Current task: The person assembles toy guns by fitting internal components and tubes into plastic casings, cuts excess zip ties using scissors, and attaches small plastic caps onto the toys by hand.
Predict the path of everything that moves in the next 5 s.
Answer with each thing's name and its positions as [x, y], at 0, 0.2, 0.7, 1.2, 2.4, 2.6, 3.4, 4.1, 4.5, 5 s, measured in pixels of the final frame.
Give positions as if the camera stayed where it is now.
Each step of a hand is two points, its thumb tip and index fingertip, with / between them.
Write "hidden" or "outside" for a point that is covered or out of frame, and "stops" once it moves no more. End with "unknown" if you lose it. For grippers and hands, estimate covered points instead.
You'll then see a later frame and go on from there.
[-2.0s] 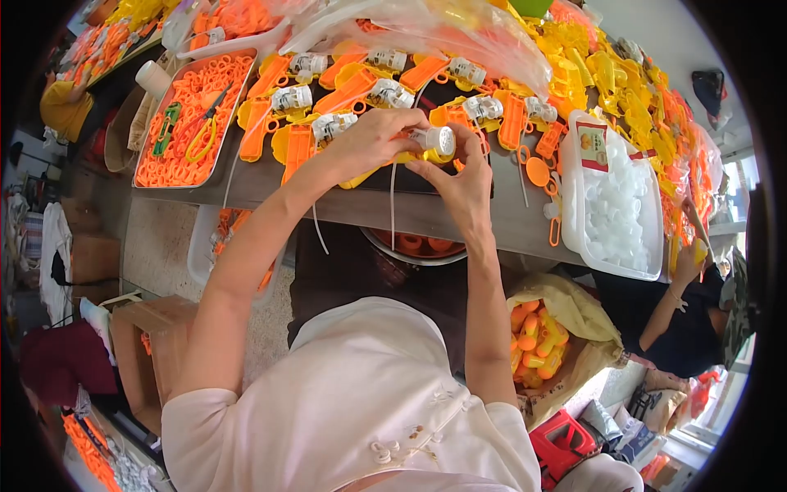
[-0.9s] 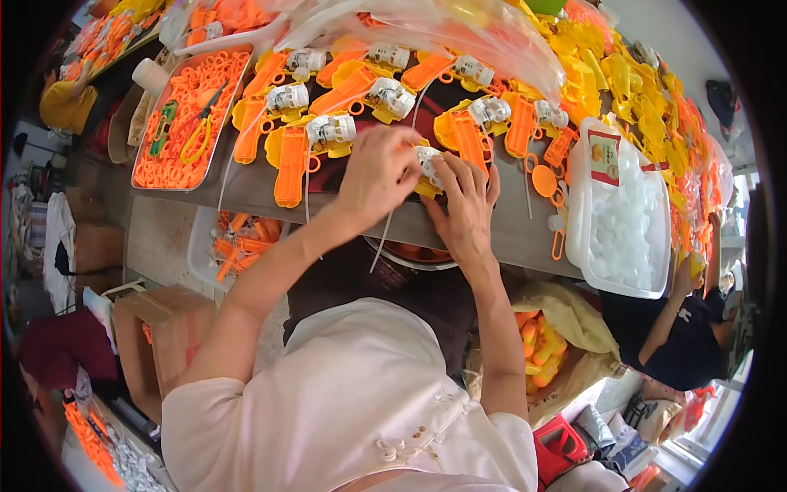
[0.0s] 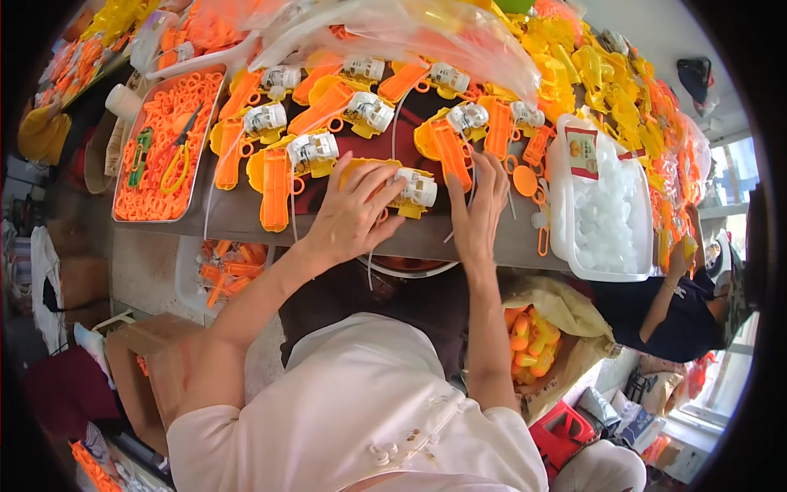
orange and yellow toy gun: [384, 189] [380, 203] [421, 239] [483, 191] [467, 188] stops
orange and yellow toy gun: [446, 135] [444, 137] [428, 131] stops
yellow and red handled scissors: [180, 153] [180, 153] [180, 153] [180, 153] [158, 151] [142, 143] [476, 293] [411, 299] [414, 300] [404, 259]
left hand: [388, 217]/[404, 182] [376, 241]/[397, 202] [415, 281]/[444, 239] [464, 195]/[475, 165] [151, 158]/[153, 148] [134, 160]/[135, 146] [425, 256]/[429, 242] [423, 252]/[418, 245] [418, 244]/[417, 239] [402, 193]/[394, 185]
right hand: [448, 180]/[475, 154] [432, 172]/[461, 144] [511, 203]/[518, 192] [503, 211]/[526, 188] [488, 215]/[507, 199] [504, 230]/[519, 221] [471, 298]/[456, 287] [409, 294]/[388, 311] [406, 296]/[389, 317] [417, 243]/[377, 275]

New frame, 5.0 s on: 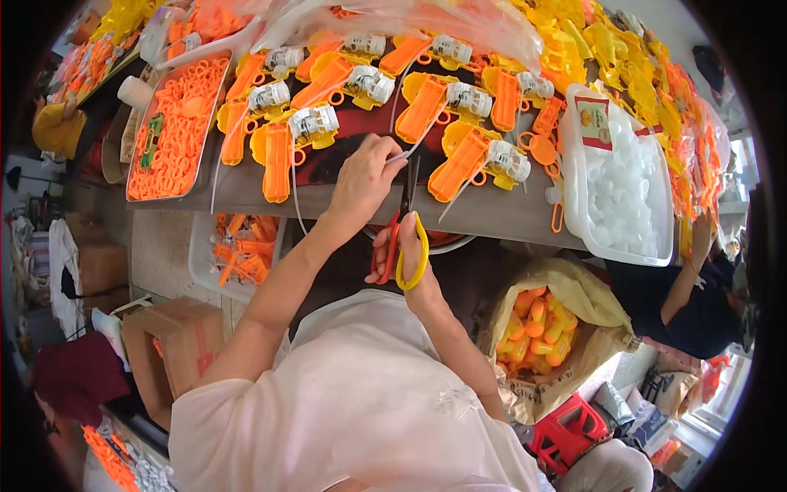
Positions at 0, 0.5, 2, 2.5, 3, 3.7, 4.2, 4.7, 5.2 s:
yellow and red handled scissors: [405, 228] [394, 218] [300, 273] [277, 278] [249, 232] [248, 225] [424, 195] [551, 245] [569, 232]
left hand: [403, 162]/[395, 154] [403, 160]/[397, 156] [289, 227]/[287, 227] [229, 254]/[220, 238] [236, 187]/[229, 184] [237, 187]/[234, 186] [242, 217]/[246, 203] [523, 185]/[533, 158] [521, 162]/[507, 150]
right hand: [415, 209]/[377, 245] [406, 200]/[372, 236] [298, 269]/[312, 295] [279, 279]/[299, 297] [253, 222]/[267, 255] [245, 216]/[258, 259] [395, 204]/[434, 192] [524, 240]/[521, 252] [557, 223]/[523, 240]

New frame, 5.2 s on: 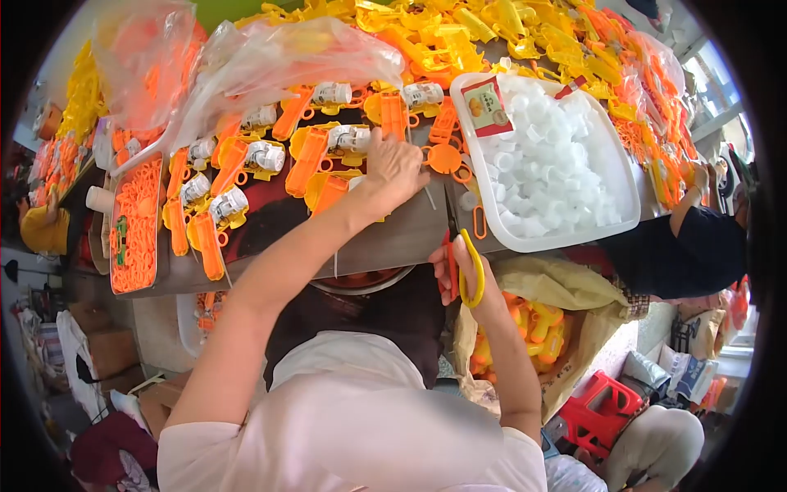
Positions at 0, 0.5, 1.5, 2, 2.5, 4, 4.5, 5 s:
orange and yellow toy gun: [334, 191] [334, 191] [334, 191] [346, 197] [404, 190] stops
orange and yellow toy gun: [210, 231] [210, 231] [210, 231] [210, 231] [210, 231] [210, 231] [250, 223] [277, 220]
yellow and red handled scissors: [459, 244] [449, 221] [423, 220] [442, 264] [389, 249] [284, 190] [280, 214] [259, 265]
left hand: [424, 180]/[404, 173] [412, 173]/[402, 171] [397, 174]/[393, 171] [333, 189]/[332, 179] [294, 183]/[299, 165] [237, 141]/[231, 140] [219, 207]/[214, 202] [208, 182]/[206, 185]
right hand: [456, 235]/[431, 261] [444, 203]/[428, 247] [415, 201]/[411, 246] [438, 259]/[431, 295] [382, 245]/[376, 278] [280, 170]/[277, 205] [269, 199]/[275, 233] [246, 260]/[260, 289]

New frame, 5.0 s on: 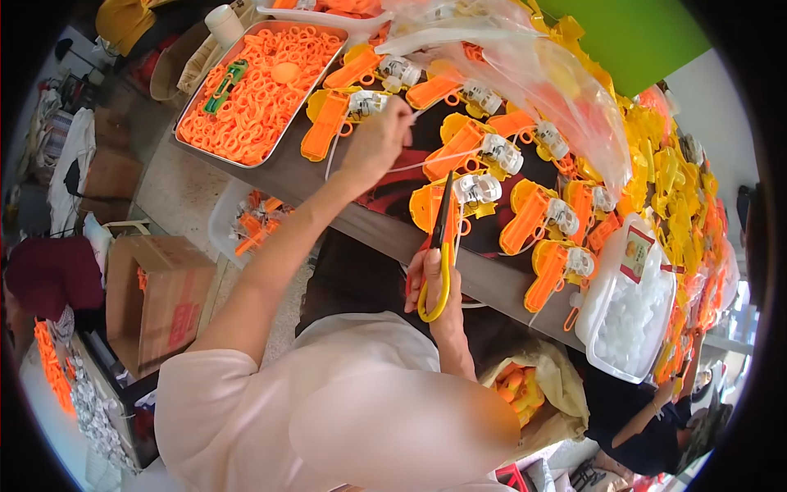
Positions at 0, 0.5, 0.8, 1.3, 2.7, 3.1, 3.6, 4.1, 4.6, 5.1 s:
orange and yellow toy gun: [445, 207] [445, 207] [445, 207] [445, 207] [445, 207] [445, 207] [445, 207] [445, 207] [445, 207] [452, 188]
orange and yellow toy gun: [334, 117] [334, 117] [334, 117] [334, 117] [338, 107] [336, 111] [396, 137] stops
yellow and red handled scissors: [435, 256] [419, 259] [410, 255] [407, 257] [407, 195] [400, 213] [409, 229] [379, 224] [253, 134] [246, 97]
left hand: [415, 121]/[405, 120] [416, 177]/[409, 172] [416, 192]/[408, 189] [403, 158]/[398, 157] [332, 133]/[316, 122] [337, 147]/[314, 130] [343, 130]/[334, 126] [290, 295]/[291, 271] [259, 124]/[266, 108] [325, 107]/[308, 68]
right hand: [433, 246]/[409, 272] [426, 245]/[384, 268] [421, 241]/[378, 265] [417, 244]/[385, 276] [419, 172]/[391, 213] [409, 196]/[385, 236] [412, 212]/[387, 251] [364, 218]/[353, 239] [343, 253]/[347, 206] [403, 198]/[453, 169]

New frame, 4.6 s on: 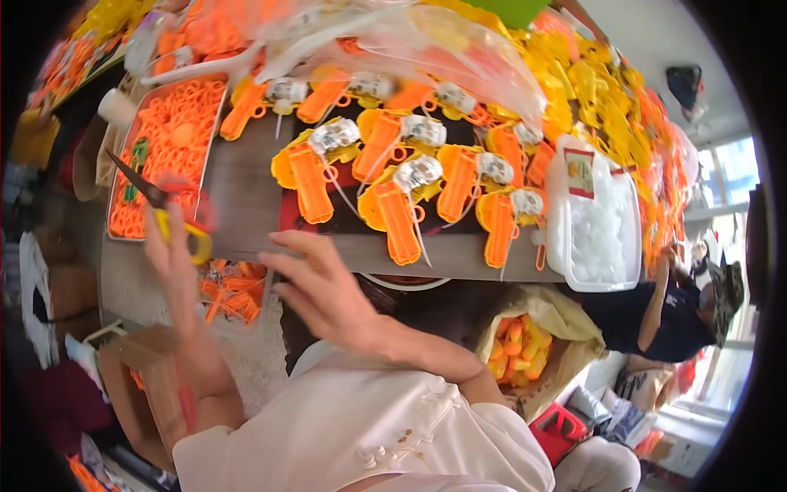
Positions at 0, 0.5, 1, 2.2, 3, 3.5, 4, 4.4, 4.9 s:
orange and yellow toy gun: [504, 213] [504, 213] [497, 219] [444, 213] [456, 202] [471, 204] stops
orange and yellow toy gun: [397, 207] [356, 190] [352, 195] [296, 189] stops
yellow and red handled scissors: [170, 212] [154, 175] stops
small translucent white cap: [539, 236] [539, 236] [539, 236] hidden [499, 240] [503, 245] [507, 251] [500, 249] [495, 249]
left hand: [171, 201]/[172, 182] [224, 159]/[197, 127] [371, 218]/[365, 163] [437, 246]/[467, 216] [422, 262]/[432, 256] [476, 250]/[482, 242] [481, 247]/[486, 239] stops
right hand: [289, 289]/[272, 247] [328, 213]/[363, 167] [473, 246]/[497, 224] [521, 243]/[535, 229] [497, 254]/[506, 246] [500, 253]/[503, 240] [514, 260]/[528, 243] [513, 254]/[499, 234] [510, 253]/[493, 234]

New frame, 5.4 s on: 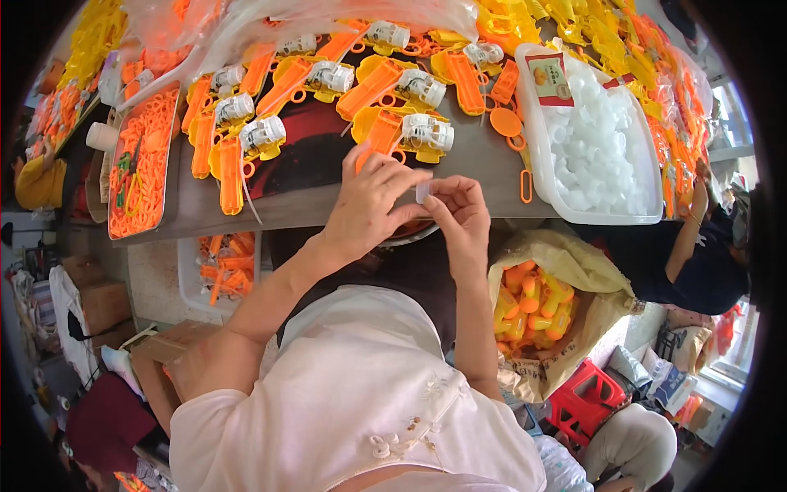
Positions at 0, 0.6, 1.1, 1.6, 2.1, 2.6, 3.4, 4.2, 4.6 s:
orange and yellow toy gun: [393, 133] [390, 132] [390, 131] [392, 133] [393, 130] [392, 129] [396, 134] [396, 140] [469, 163]
small translucent white cap: [425, 192] [400, 167] [401, 174] [403, 180] hidden hidden hidden hidden hidden
left hand: [424, 210]/[425, 178] [396, 173]/[402, 150] [405, 179]/[414, 159] [395, 189]/[406, 165] [410, 164]/[426, 147] [417, 164]/[441, 156] [394, 163]/[410, 144] [403, 167]/[415, 135] [371, 114]/[389, 81]
right hand: [439, 191]/[431, 176] [415, 200]/[420, 195] [425, 131]/[433, 118] [423, 133]/[430, 114] [423, 133]/[426, 115] [427, 132]/[428, 115] [421, 134]/[428, 117] [432, 167]/[449, 142] [478, 164]/[490, 135]

